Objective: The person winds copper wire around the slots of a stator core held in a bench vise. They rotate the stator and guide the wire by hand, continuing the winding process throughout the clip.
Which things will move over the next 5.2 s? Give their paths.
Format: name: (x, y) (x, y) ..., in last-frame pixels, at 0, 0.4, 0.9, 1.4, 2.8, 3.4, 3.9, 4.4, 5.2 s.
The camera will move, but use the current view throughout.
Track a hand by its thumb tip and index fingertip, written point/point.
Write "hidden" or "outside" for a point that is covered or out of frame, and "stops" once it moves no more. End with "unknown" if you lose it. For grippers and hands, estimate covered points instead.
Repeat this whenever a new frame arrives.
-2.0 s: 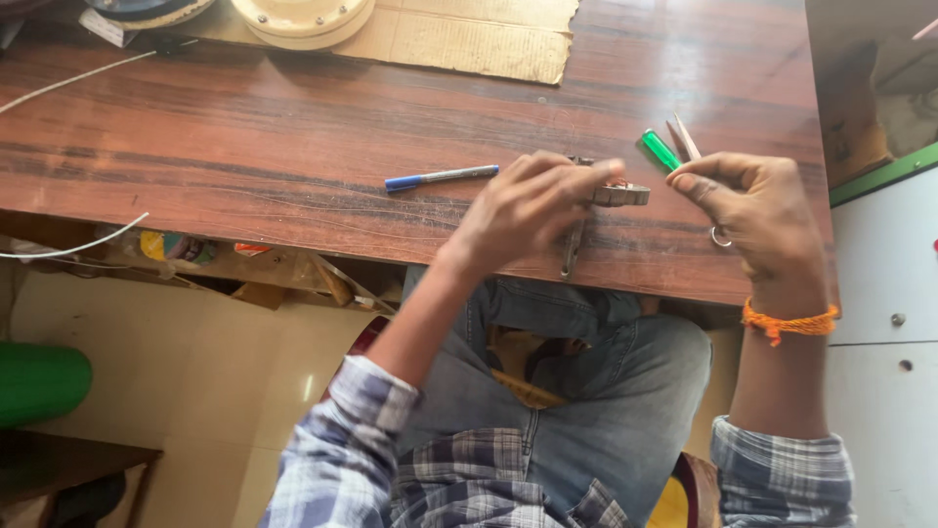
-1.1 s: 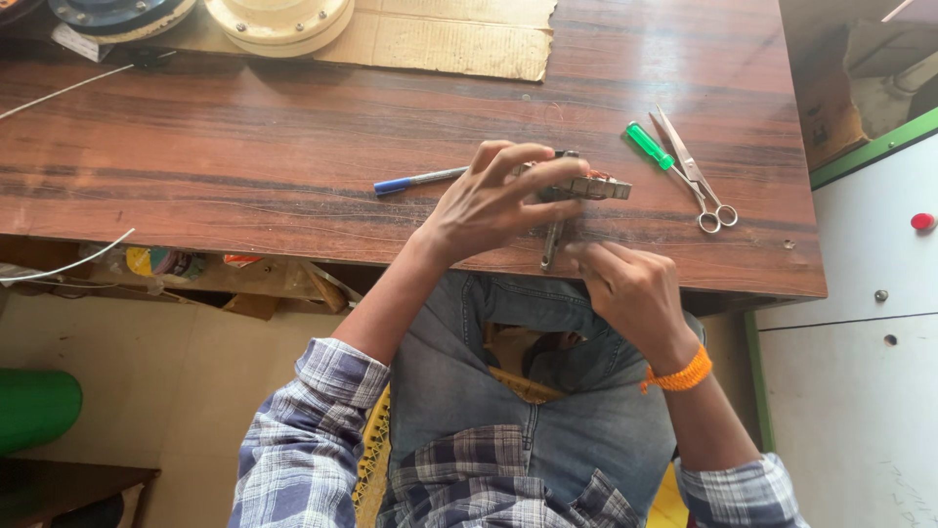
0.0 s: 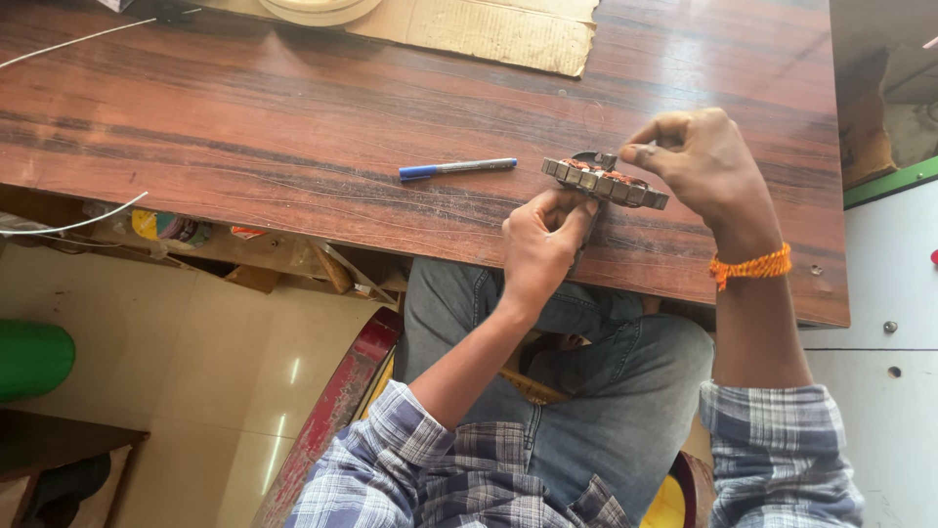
stator core with copper windings: (604, 182) (629, 192) (617, 189) (619, 192) (623, 193) (615, 189) (603, 181) (596, 179) (621, 193)
left hand: (589, 204)/(590, 207) (617, 211)/(653, 136) (603, 204)/(637, 146) (586, 235)/(612, 226) (618, 217)/(641, 159) (596, 201)/(633, 153) (588, 244)/(590, 235) (588, 213)/(587, 215) (609, 205)/(653, 134)
right hand: (628, 154)/(633, 152) (698, 162)/(696, 167) (623, 242)/(617, 227) (607, 287)/(608, 279) (712, 176)/(711, 178) (600, 254)/(600, 252) (631, 283)/(631, 274) (616, 150)/(616, 143) (718, 172)/(715, 171)

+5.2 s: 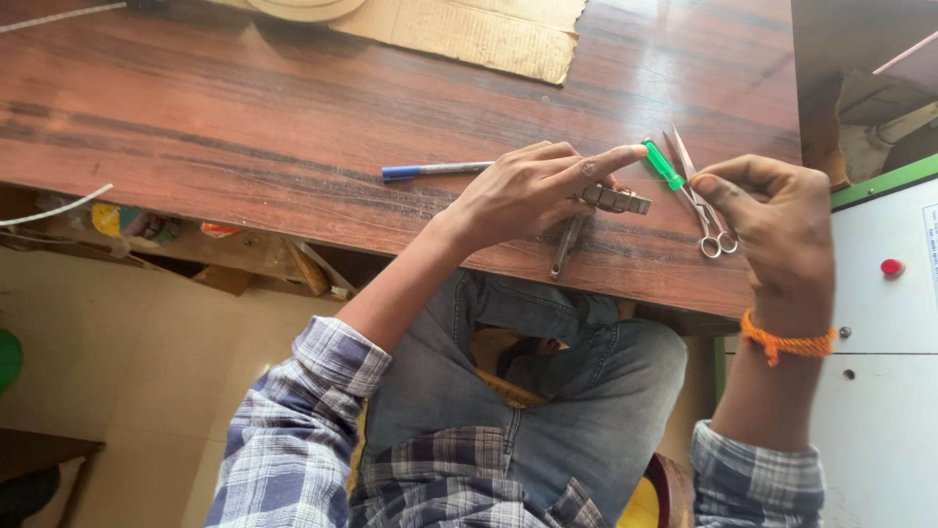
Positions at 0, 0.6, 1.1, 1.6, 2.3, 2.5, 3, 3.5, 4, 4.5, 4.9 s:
stator core with copper windings: (602, 198) (599, 197) (586, 188) (587, 188) (602, 195) (602, 196) (604, 198) (600, 196) (599, 193) (585, 187) (611, 198)
thin copper wire: (671, 185) hidden hidden hidden hidden hidden hidden hidden (610, 247) (623, 204) (630, 177)
left hand: (590, 210)/(634, 141) (586, 210)/(617, 175) (573, 248)/(570, 238) (574, 206)/(571, 208) (579, 211)/(624, 137) (580, 205)/(616, 159) (577, 204)/(624, 158) (557, 225)/(594, 224) (576, 232)/(566, 217) (579, 211)/(569, 208) (599, 212)/(608, 164)
right hand: (694, 181)/(692, 179) (584, 261)/(584, 256) (623, 247)/(633, 247) (617, 162)/(621, 160) (645, 217)/(641, 210) (598, 246)/(600, 236) (595, 273)/(588, 264) (585, 273)/(583, 268) (641, 258)/(637, 248) (603, 151)/(603, 148) (648, 164)/(649, 155)

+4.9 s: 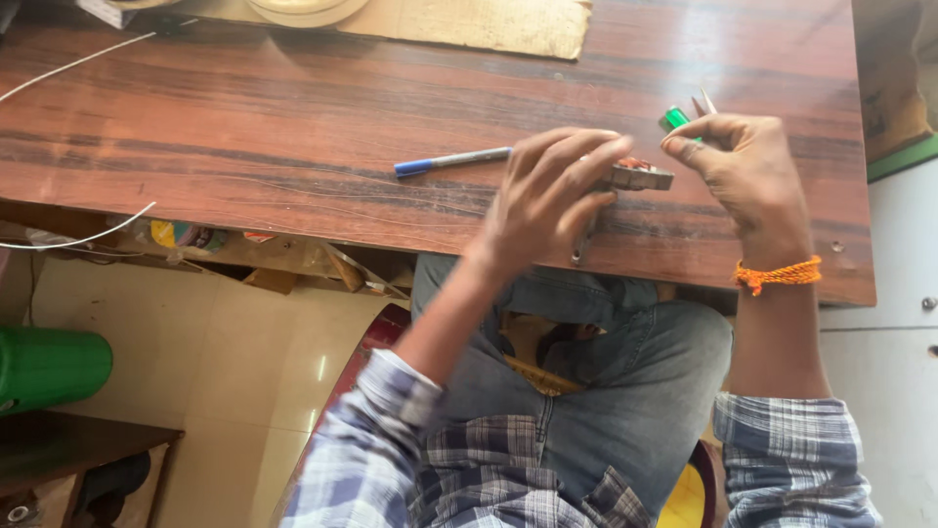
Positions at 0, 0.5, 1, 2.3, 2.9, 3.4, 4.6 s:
stator core with copper windings: (624, 176) (617, 175) (615, 175) (614, 171) (603, 168) (591, 164) (635, 179)
thin copper wire: (652, 151) (635, 194) (658, 177) hidden (620, 230) hidden hidden
left hand: (615, 192)/(616, 141) (599, 192)/(621, 121) (603, 192)/(625, 153) (584, 193)/(634, 163) (592, 231)/(586, 219) (578, 198)/(571, 210) (629, 201)/(654, 141)
right hand: (671, 135)/(672, 124) (654, 203)/(652, 193) (672, 179)/(675, 175) (609, 250)/(595, 240) (643, 226)/(652, 220) (608, 141)/(612, 139) (685, 156)/(686, 154)

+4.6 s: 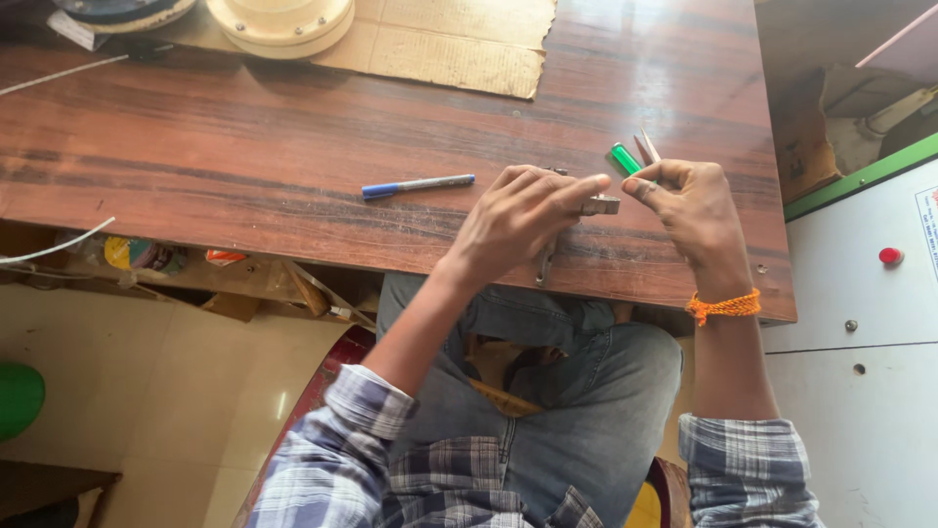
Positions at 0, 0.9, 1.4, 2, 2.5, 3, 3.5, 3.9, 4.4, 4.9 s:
stator core with copper windings: (583, 204) (572, 201) (565, 201) (557, 195) (557, 195) (557, 195) (558, 198) (557, 198) (545, 196) (557, 195)
left hand: (579, 223)/(595, 168) (560, 221)/(572, 127) (556, 218)/(579, 168) (463, 152)/(480, 160) (477, 139)/(501, 165) (508, 152)/(506, 181) (509, 232)/(564, 233) (519, 250)/(538, 242) (545, 231)/(543, 227) (547, 215)/(543, 218)
right hand: (627, 185)/(628, 184) (580, 258)/(578, 249) (575, 266)/(570, 258) (577, 265)/(560, 251) (573, 275)/(557, 256) (578, 271)/(559, 255) (577, 276)/(556, 262) (586, 274)/(579, 254) (568, 177)/(570, 168) (592, 167)/(593, 164)

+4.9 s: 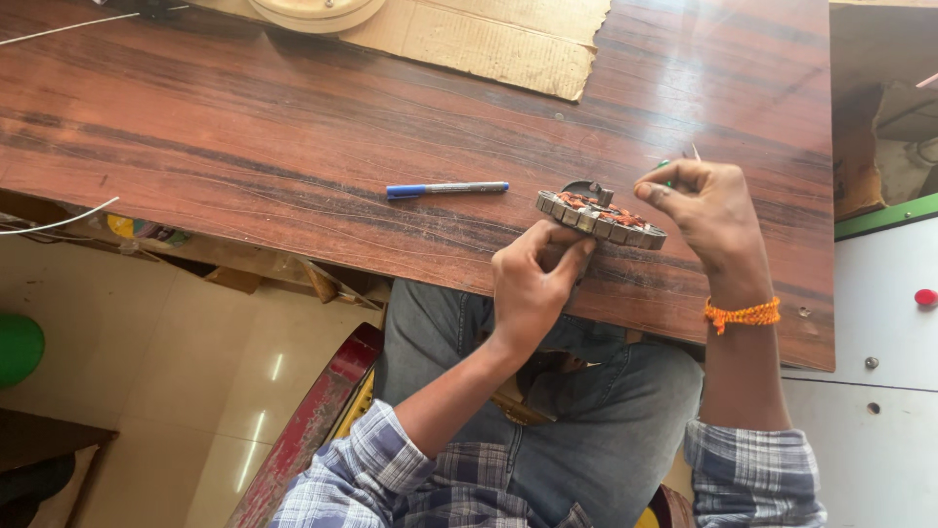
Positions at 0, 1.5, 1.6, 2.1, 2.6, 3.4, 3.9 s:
stator core with copper windings: (599, 220) (609, 224) (608, 223) (581, 215) (600, 219) (622, 232) (620, 234)
thin copper wire: (627, 201) hidden hidden hidden hidden (676, 228) hidden
left hand: (587, 242)/(581, 243) (574, 268)/(608, 260) (566, 271)/(592, 259) (580, 259)/(576, 256) (590, 252)/(590, 256) (598, 255)/(659, 174) (593, 246)/(631, 214)
right hand: (638, 188)/(639, 184) (593, 302)/(589, 293) (590, 309)/(588, 297) (614, 221)/(620, 214) (615, 197)/(616, 196) (707, 229)/(695, 219) (605, 291)/(599, 283)

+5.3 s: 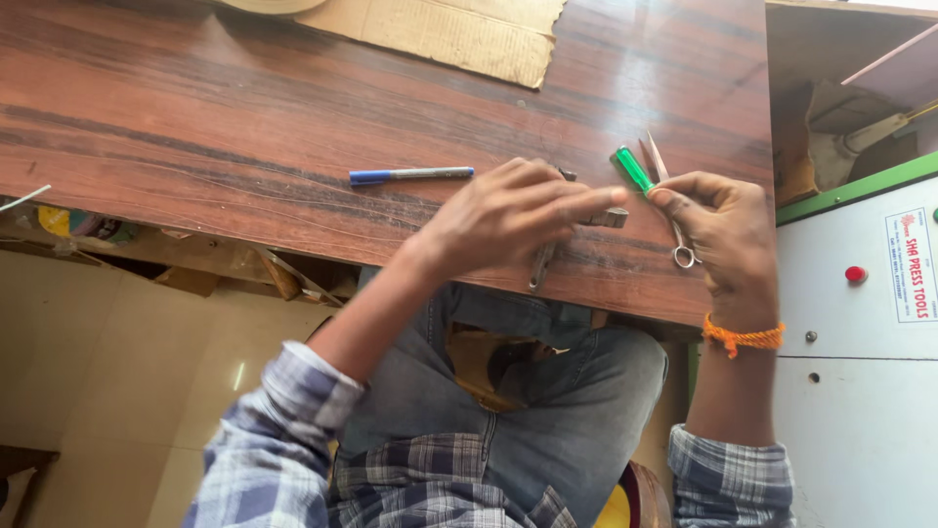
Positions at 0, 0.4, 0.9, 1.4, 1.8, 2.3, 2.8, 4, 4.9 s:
stator core with copper windings: (586, 216) (579, 211) (578, 210) (578, 210) (579, 210) (552, 199) (564, 199) (578, 209) (563, 201)
thin copper wire: hidden (598, 230) (592, 232) (583, 231) (576, 230) (567, 229) hidden (575, 232) (574, 256)
left hand: (572, 232)/(617, 183) (560, 232)/(615, 136) (561, 229)/(616, 144) (559, 226)/(600, 176) (532, 252)/(565, 245) (545, 245)/(539, 238) (550, 218)/(550, 223) (561, 230)/(607, 151) (547, 257)/(540, 245)
right hand: (655, 197)/(654, 196) (622, 252)/(614, 241) (613, 249)/(608, 240) (571, 272)/(565, 262) (556, 280)/(549, 272) (581, 218)/(596, 214) (602, 172)/(606, 164) (588, 249)/(589, 238) (595, 254)/(603, 248)

